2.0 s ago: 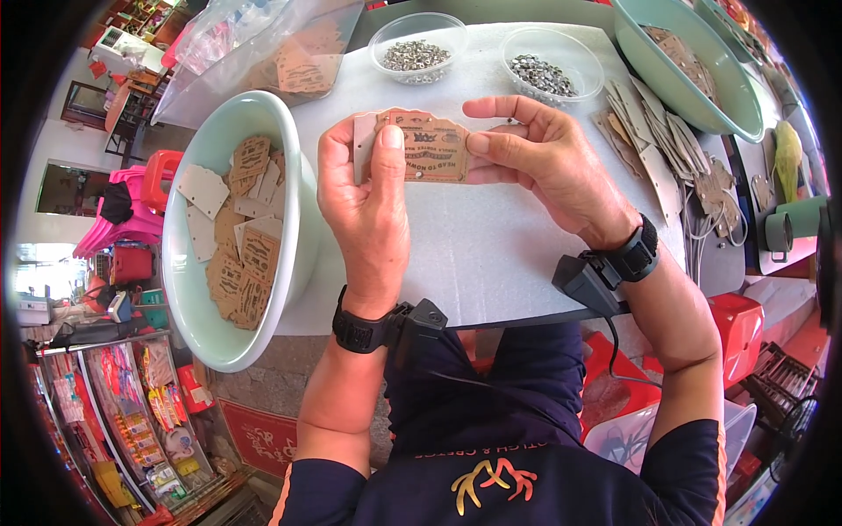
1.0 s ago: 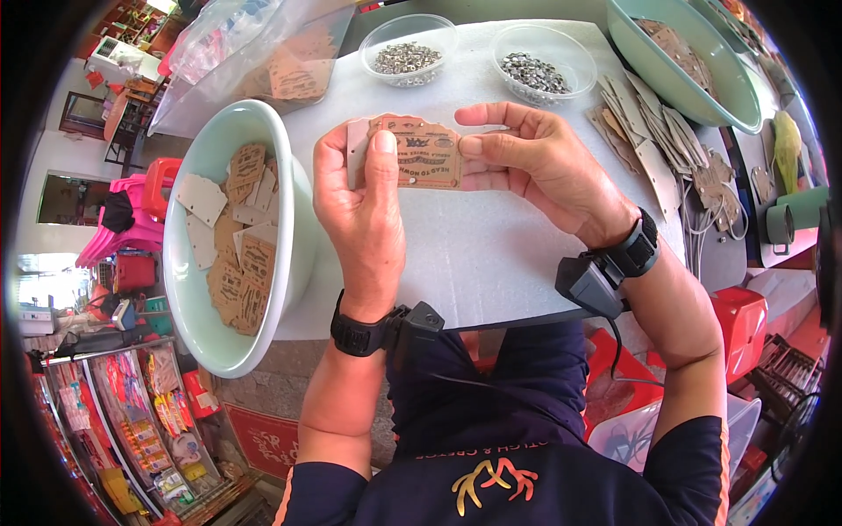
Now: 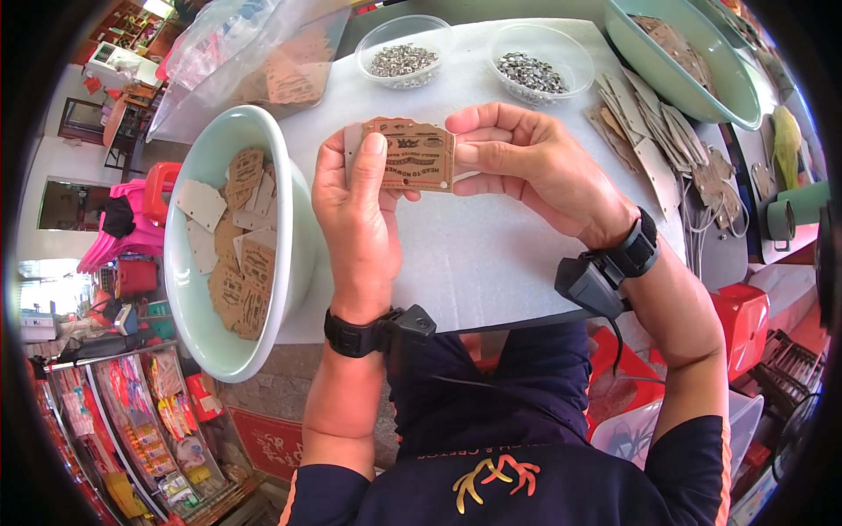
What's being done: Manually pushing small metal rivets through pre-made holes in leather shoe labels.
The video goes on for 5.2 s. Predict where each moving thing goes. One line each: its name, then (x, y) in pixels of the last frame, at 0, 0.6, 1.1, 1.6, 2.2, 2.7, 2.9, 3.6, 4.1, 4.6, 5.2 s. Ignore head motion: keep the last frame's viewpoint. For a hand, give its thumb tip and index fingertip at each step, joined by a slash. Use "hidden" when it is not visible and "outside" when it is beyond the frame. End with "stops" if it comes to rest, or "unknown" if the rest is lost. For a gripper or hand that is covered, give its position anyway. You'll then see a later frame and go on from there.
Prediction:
stack of brown printed leather labels: (404, 155) (408, 158) (392, 153) (399, 153) (396, 153) (405, 157) (406, 157) (409, 157) (410, 159) (432, 172) (429, 173)
right hand: (468, 144)/(448, 129) (465, 152)/(453, 169) (456, 156)/(446, 158) (460, 163)/(455, 158) (466, 138)/(457, 158) (459, 139)/(457, 172) (461, 140)/(460, 173) (461, 139)/(460, 167) (462, 141)/(460, 175) (464, 149)/(459, 157) (468, 152)/(457, 159)

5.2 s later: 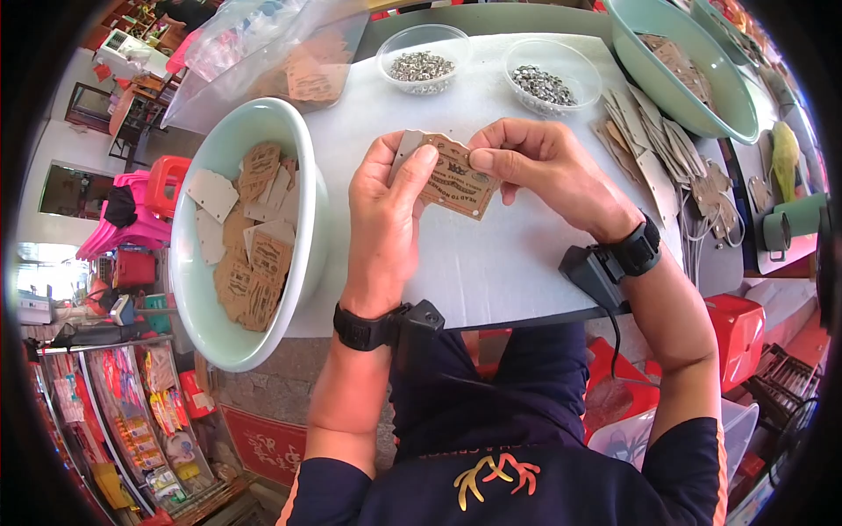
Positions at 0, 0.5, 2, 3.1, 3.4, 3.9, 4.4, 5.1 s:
stack of brown printed leather labels: (446, 174) (455, 237) hidden (457, 250) (457, 249) (459, 249) stops
left hand: (427, 148)/(429, 136) (444, 213)/(443, 194) unknown
right hand: (484, 156)/(472, 163) (536, 107)/(535, 104) (523, 151)/(527, 148) (476, 225)/(485, 214) (476, 226)/(483, 215) (470, 228)/(479, 216) (465, 225)/(476, 216) (473, 225)/(476, 213)

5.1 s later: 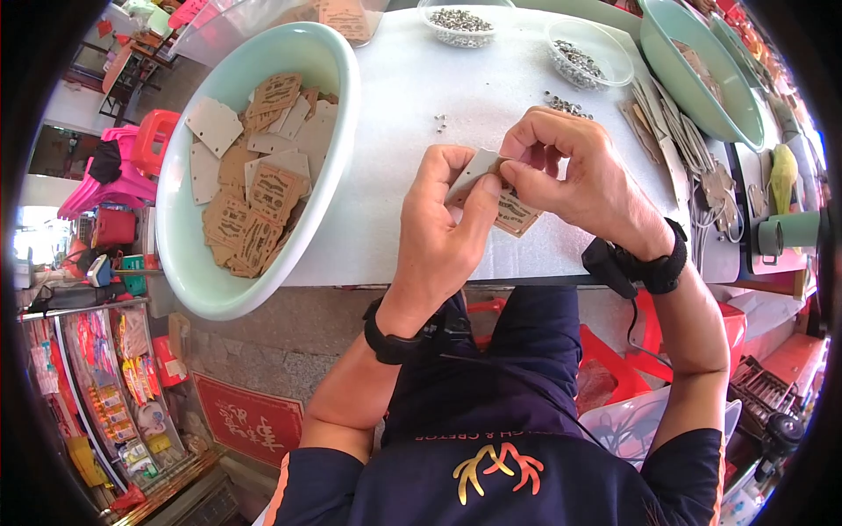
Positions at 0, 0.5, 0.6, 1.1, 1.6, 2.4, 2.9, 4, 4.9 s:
stack of brown printed leather labels: (501, 195) (499, 191) (492, 184) (485, 178) (468, 219) (477, 204) (483, 196) (481, 193) (491, 201)
small silver rivet: hidden hidden (484, 149) (469, 146) (440, 188) (455, 175) (464, 167) (476, 168) (484, 177)
small silver rivet: hidden hidden hidden hidden hidden hidden (518, 167) (509, 170) (501, 167)
left hand: (493, 178)/(484, 166) (482, 175)/(479, 158) (471, 169)/(471, 151) (462, 167)/(458, 139) (463, 210)/(475, 192) unknown
right hand: (514, 170)/(515, 161) (509, 146)/(500, 155) (525, 131)/(510, 152) (536, 180)/(525, 193) (516, 216)/(505, 228) (564, 129)/(568, 122) (534, 174)/(540, 166) (523, 180)/(531, 172) (525, 190)/(531, 188)

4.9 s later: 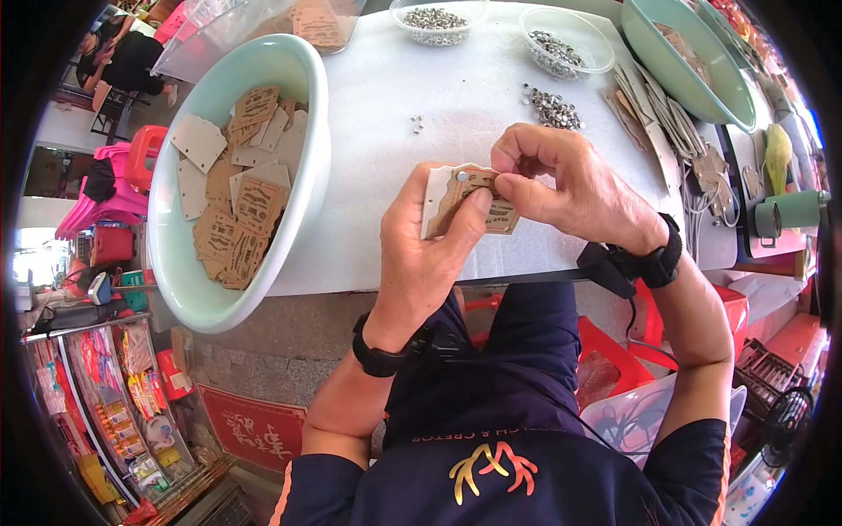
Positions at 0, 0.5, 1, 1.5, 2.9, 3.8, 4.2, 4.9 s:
stack of brown printed leather labels: (470, 200) (458, 191) (434, 176) (423, 214) (441, 173) (433, 172) (435, 173) (440, 173)
small silver rivet: (462, 176) (429, 160) (412, 141) (399, 188) (423, 140) (416, 140) (421, 143) (425, 143)
small silver rivet: (478, 165) (472, 164) (458, 152) (446, 196) (467, 154) (457, 145) (462, 148) (466, 151)
left hand: (486, 193)/(476, 182) (457, 180)/(455, 158) (458, 197)/(454, 152) (446, 232)/(445, 198) (464, 192)/(463, 160) (461, 185)/(462, 155) stops
right hand: (503, 186)/(512, 184) (514, 166)/(509, 189) (499, 163)/(487, 168) (573, 65)/(572, 57) (528, 157)/(535, 153) (503, 183)/(509, 177) (502, 188)/(509, 180) (501, 187)/(502, 184)

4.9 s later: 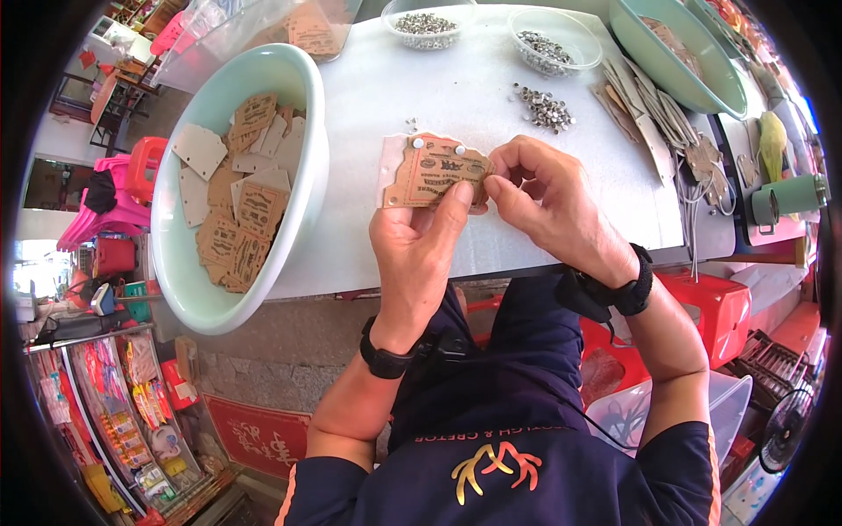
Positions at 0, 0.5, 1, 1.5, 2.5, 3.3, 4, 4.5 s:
small silver rivet: (418, 143) (420, 139) (417, 153) (423, 165) (420, 166) (420, 162) (424, 157) (431, 155)
small silver rivet: (459, 150) (461, 148) (458, 153) hidden hidden hidden (464, 160) (470, 164)
left hand: (460, 183)/(453, 147) (466, 187)/(459, 148) (465, 188)/(450, 150) (463, 189)/(456, 159) (468, 191)/(464, 160) (472, 189)/(468, 158) (475, 190)/(474, 166) (482, 201)/(478, 163)

